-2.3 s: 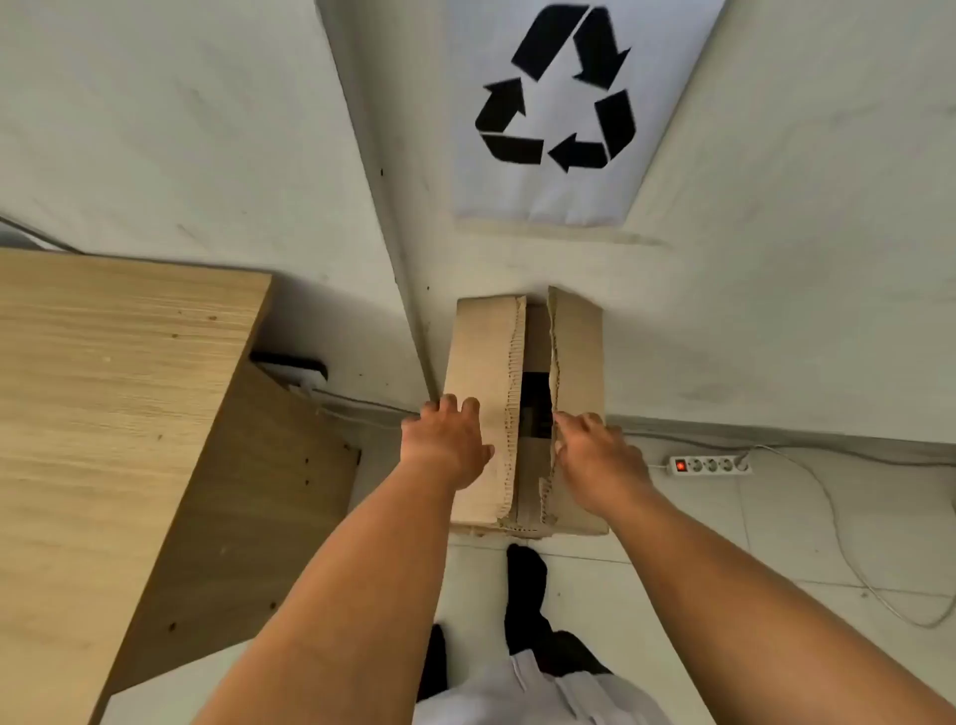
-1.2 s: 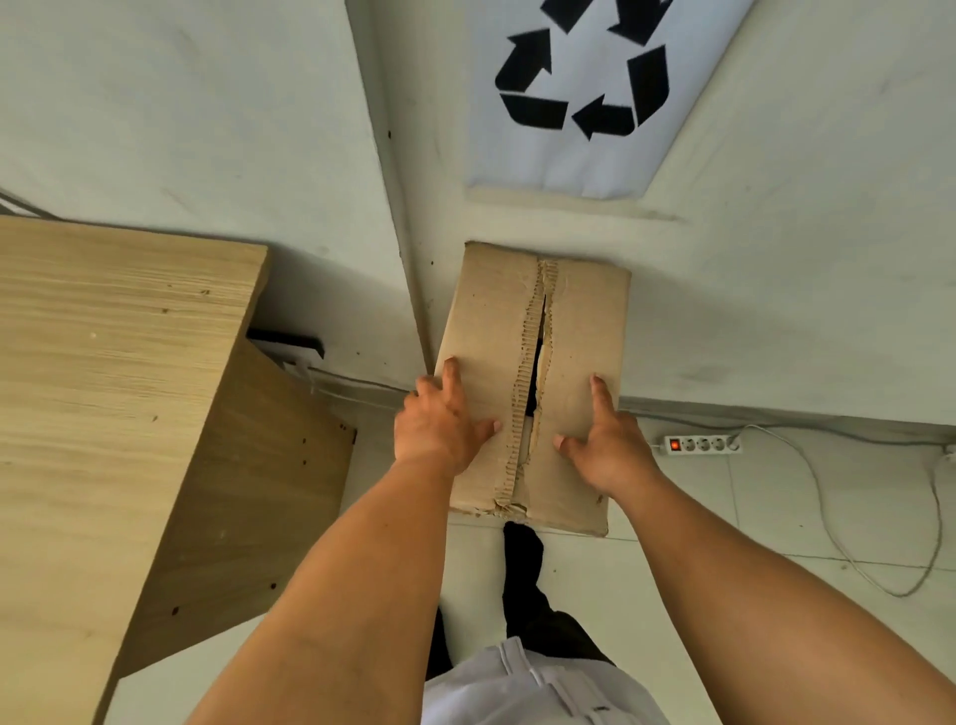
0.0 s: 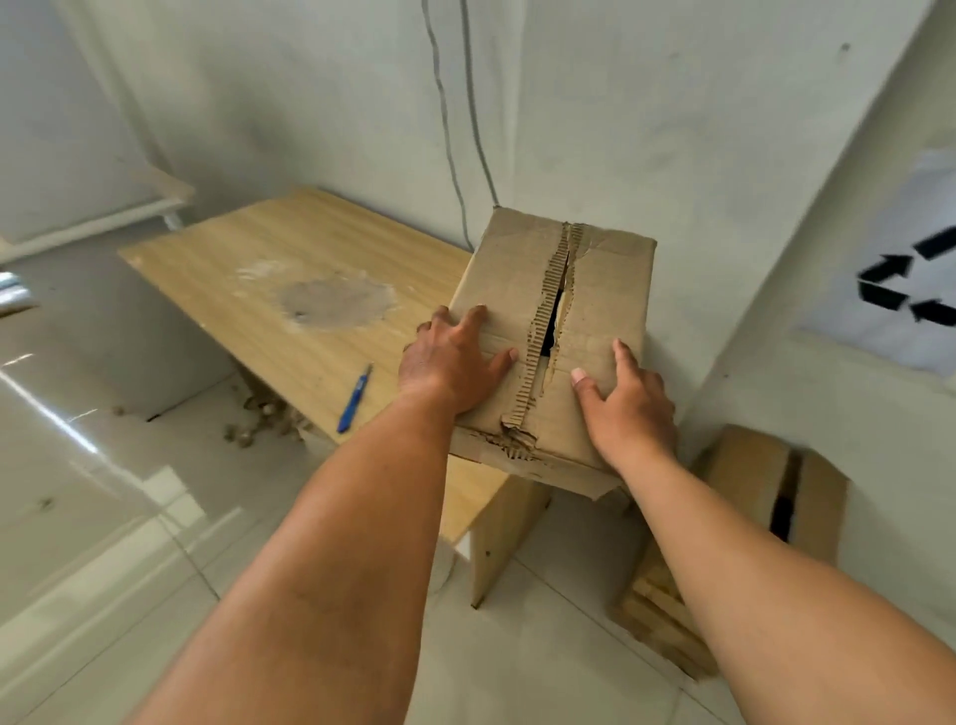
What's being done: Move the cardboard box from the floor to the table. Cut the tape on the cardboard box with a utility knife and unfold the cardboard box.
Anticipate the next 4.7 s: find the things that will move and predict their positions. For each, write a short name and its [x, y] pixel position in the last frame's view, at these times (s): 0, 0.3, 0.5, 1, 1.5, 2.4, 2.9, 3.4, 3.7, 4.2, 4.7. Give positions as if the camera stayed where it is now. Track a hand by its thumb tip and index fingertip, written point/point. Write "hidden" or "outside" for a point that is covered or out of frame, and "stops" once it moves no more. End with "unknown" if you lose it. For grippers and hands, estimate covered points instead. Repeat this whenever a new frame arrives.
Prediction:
brown cardboard box with yellow printed inside: [550, 347] [318, 298] [242, 285] [263, 242] [312, 237] [338, 269] [310, 230] [279, 210] [268, 208] [255, 207] [253, 215]
left hand: [514, 347]/[481, 306] [291, 315]/[258, 272] [221, 303]/[189, 263] [243, 249]/[222, 224] [292, 239]/[293, 218] [315, 272]/[322, 246] [301, 200]/[320, 224] [268, 175]/[307, 210] [264, 189]/[280, 214] [262, 174]/[268, 171] [233, 197]/[247, 182]
right hand: [578, 363]/[622, 334] [347, 314]/[395, 288] [273, 295]/[320, 271] [285, 246]/[321, 233] [322, 244]/[359, 241] [339, 284]/[362, 297] [330, 209]/[344, 221] [281, 181]/[303, 180] [265, 182]/[287, 172] [267, 191]/[278, 193] [236, 224]/[269, 219]

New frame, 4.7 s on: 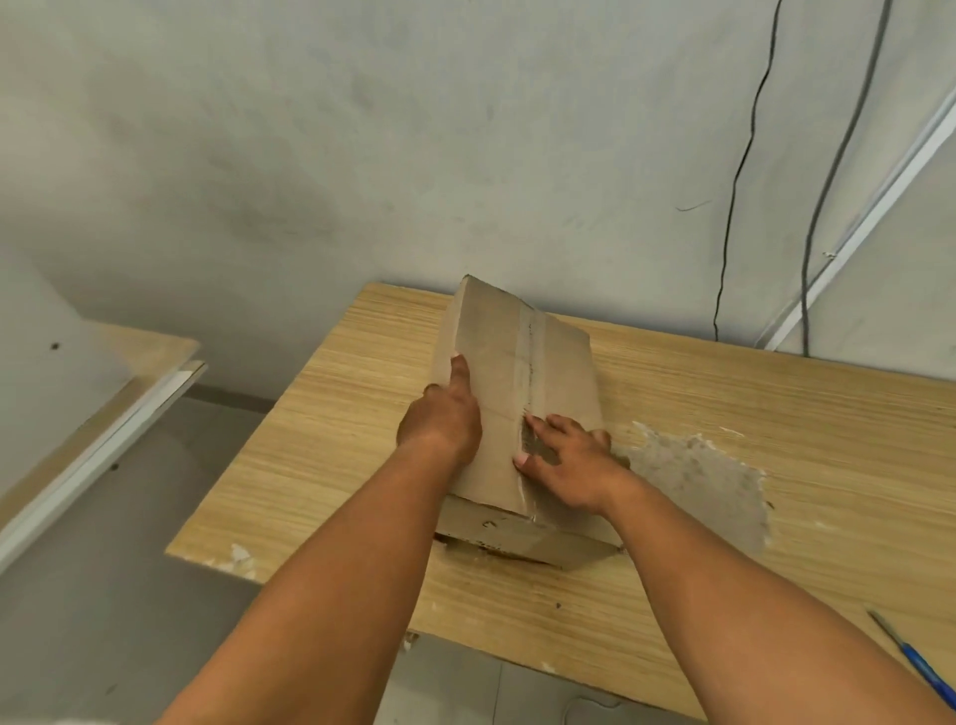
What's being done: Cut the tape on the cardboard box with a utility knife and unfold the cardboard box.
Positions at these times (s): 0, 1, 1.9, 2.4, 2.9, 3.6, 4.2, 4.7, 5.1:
brown cardboard box with yellow printed inside: [520, 419] [677, 477] [697, 499] [677, 489] [663, 494] [667, 493] stops
blue utility knife: [922, 665] [922, 665] [825, 550] [732, 419] [688, 396] [682, 397] [681, 396] [681, 411] [684, 435]
left hand: [468, 398]/[459, 353] [688, 523]/[671, 465] [678, 509]/[675, 467] [665, 424]/[650, 396] [658, 386]/[661, 359] [660, 386]/[660, 355] [658, 387]/[660, 356] [654, 386]/[660, 356] [651, 385]/[660, 356]
right hand: [512, 452]/[526, 410] [670, 536]/[684, 479] [842, 567]/[853, 566] [736, 419]/[748, 422] [696, 399]/[696, 369] [687, 388]/[683, 366] [687, 393]/[685, 368] [696, 429]/[688, 392] [700, 439]/[690, 413]

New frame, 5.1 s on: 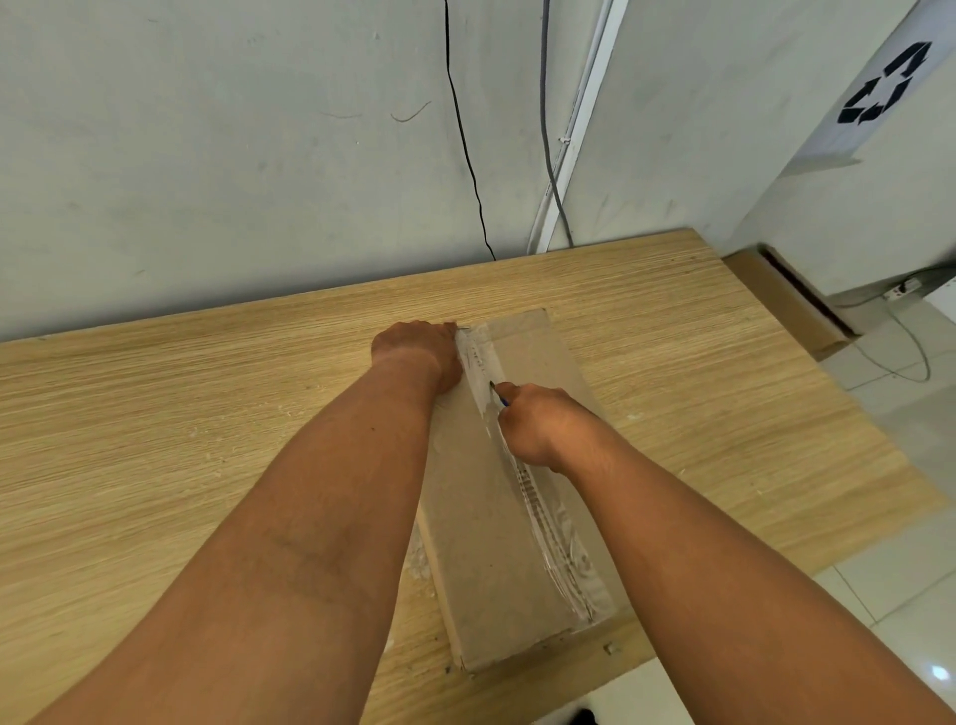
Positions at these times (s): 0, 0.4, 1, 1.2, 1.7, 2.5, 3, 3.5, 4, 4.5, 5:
brown cardboard box with yellow printed inside: [512, 471] [514, 473] [519, 482] [526, 490] [527, 487] [539, 501] [549, 511] [557, 522] [543, 499] [537, 500] [544, 509]
blue utility knife: [502, 399] [519, 441] [553, 505] [541, 498] [561, 549] [597, 639] [610, 666] [646, 676] [634, 622] [634, 621] [627, 648]
left hand: [450, 359]/[447, 315] [451, 360]/[452, 318] [520, 508]/[518, 416] [524, 618]/[518, 447] [522, 614]/[516, 444] [529, 631]/[525, 454] [525, 633]/[514, 459] [549, 636]/[561, 540] [566, 662]/[558, 512] [574, 670]/[550, 511] [566, 670]/[585, 501]
right hand: [520, 415]/[500, 379] [544, 465]/[515, 418] [576, 538]/[541, 481] [570, 550]/[542, 496] [584, 614]/[550, 540] [647, 691]/[609, 625] outside/[617, 642] [670, 705]/[628, 620] [641, 639]/[627, 637] [645, 642]/[629, 650] [647, 658]/[639, 662]

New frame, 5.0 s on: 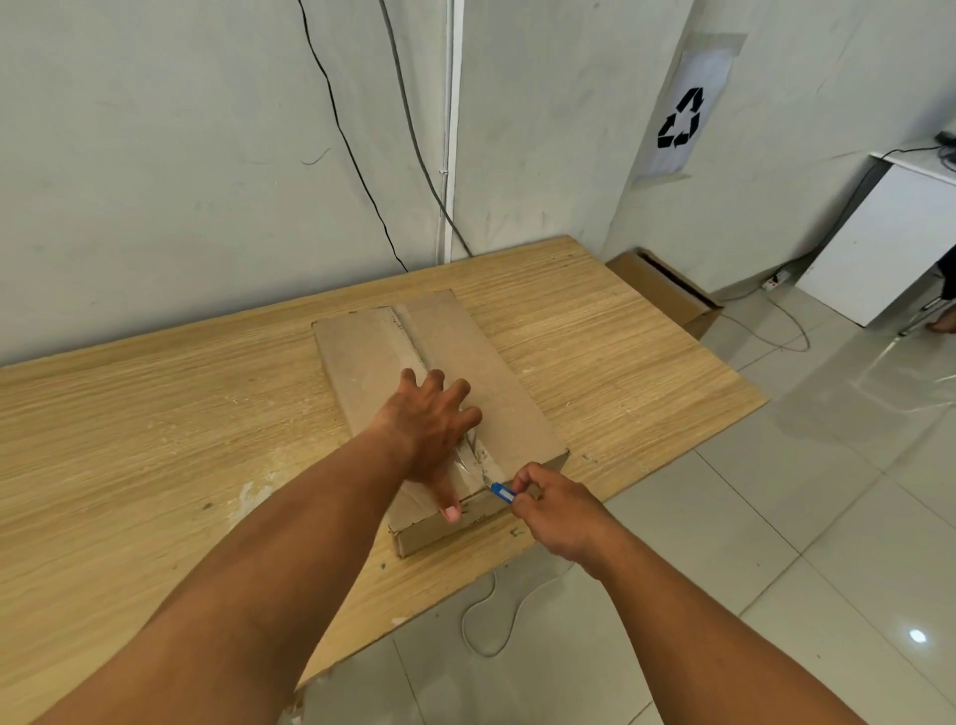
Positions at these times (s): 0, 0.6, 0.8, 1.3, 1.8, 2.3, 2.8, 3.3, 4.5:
brown cardboard box with yellow printed inside: [436, 411] [429, 408] [430, 409] [428, 404] [425, 402] [425, 401] [401, 430] [361, 468] [373, 446]
blue utility knife: [503, 493] [484, 517] [537, 483] [540, 507] [518, 487] [579, 469] [515, 452] [519, 436] [459, 460]
left hand: [462, 518]/[471, 408] [459, 512]/[459, 401] [466, 504]/[451, 421] [482, 419]/[442, 432] [483, 431]/[451, 425] [478, 431]/[442, 420] [477, 461]/[390, 402] [340, 547]/[375, 418] [336, 539]/[411, 428]
right hand: [518, 497]/[513, 501] [495, 525]/[489, 526] [548, 492]/[543, 494] [531, 511]/[538, 507] [529, 490]/[531, 489] [584, 471]/[591, 477] [502, 458]/[497, 447] [497, 447]/[510, 425] [483, 458]/[474, 450]

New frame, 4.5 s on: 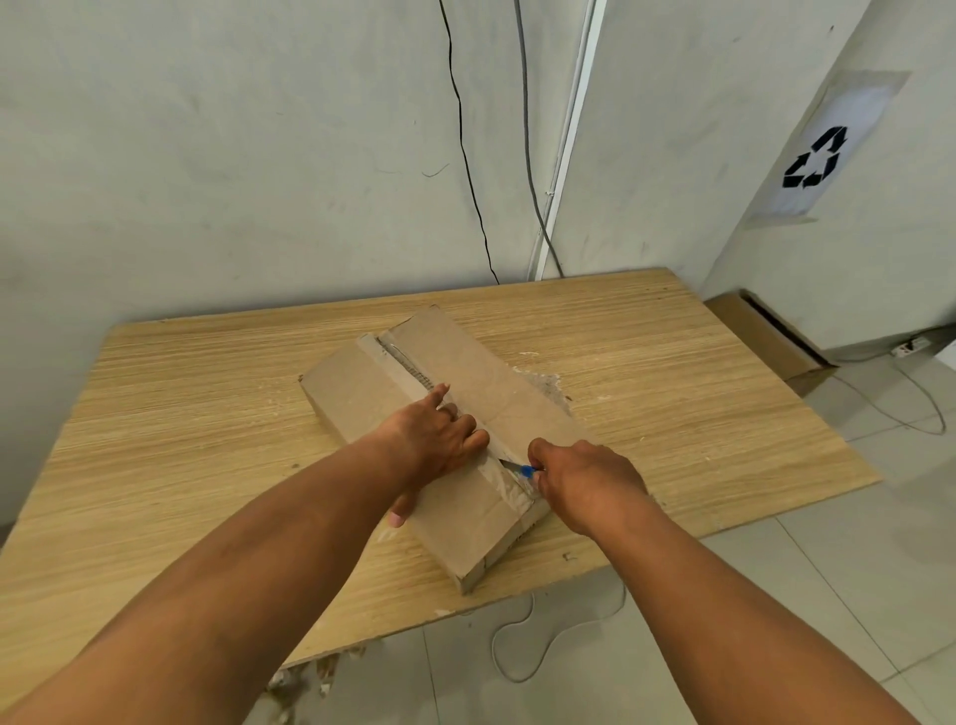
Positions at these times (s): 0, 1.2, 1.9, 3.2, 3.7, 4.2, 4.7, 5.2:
brown cardboard box with yellow printed inside: [445, 441] [477, 444] [484, 440] [495, 444] [494, 443] [491, 441] stops
blue utility knife: [524, 471] [557, 511] [577, 518] [570, 522] [566, 518] [570, 529] [630, 516] [570, 550]
left hand: [399, 520]/[482, 431] [452, 553]/[513, 442] [501, 574]/[527, 459] [505, 575]/[536, 453] [505, 578]/[532, 458] [505, 575]/[529, 455] [543, 490]/[511, 443] [533, 455]/[509, 468]
right hand: [548, 473]/[540, 464] [581, 528]/[574, 509] [588, 515]/[590, 517] [598, 527]/[580, 510] [605, 535]/[574, 506] [580, 529]/[584, 536] [639, 518]/[642, 531] [565, 554]/[566, 541]

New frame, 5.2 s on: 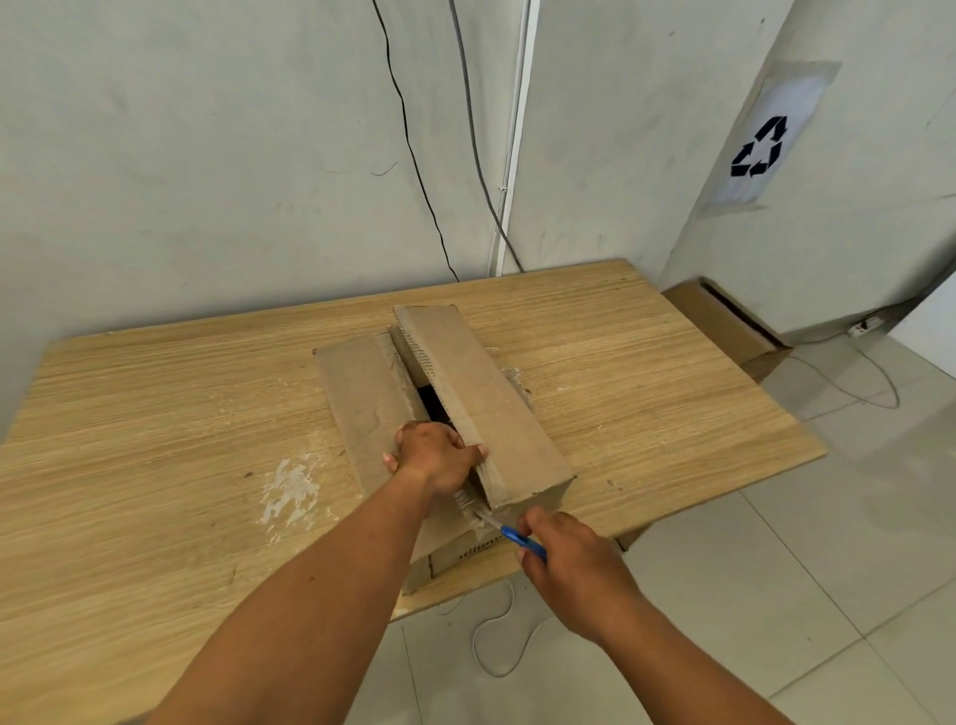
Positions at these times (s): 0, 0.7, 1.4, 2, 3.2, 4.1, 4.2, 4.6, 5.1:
brown cardboard box with yellow printed inside: [441, 433] [441, 429] [383, 446] [364, 455] [394, 446] [389, 430] [391, 428] [385, 436] [369, 413]
blue utility knife: [521, 540] [601, 533] [479, 453] [535, 455] hidden hidden hidden hidden hidden
left hand: [487, 449]/[462, 463] [490, 443]/[468, 431] [325, 433]/[321, 431] [317, 489]/[250, 453] [363, 479]/[345, 427] [392, 516]/[369, 473] [389, 521]/[369, 500] [331, 405]/[278, 359] [281, 405]/[258, 361]
right hand: [516, 544]/[518, 531] [581, 531]/[602, 544] [435, 513]/[480, 438] [550, 485]/[550, 442] [507, 450]/[514, 434] [471, 494]/[463, 465] [470, 499]/[466, 473] [407, 406]/[418, 395] [353, 325]/[363, 308]

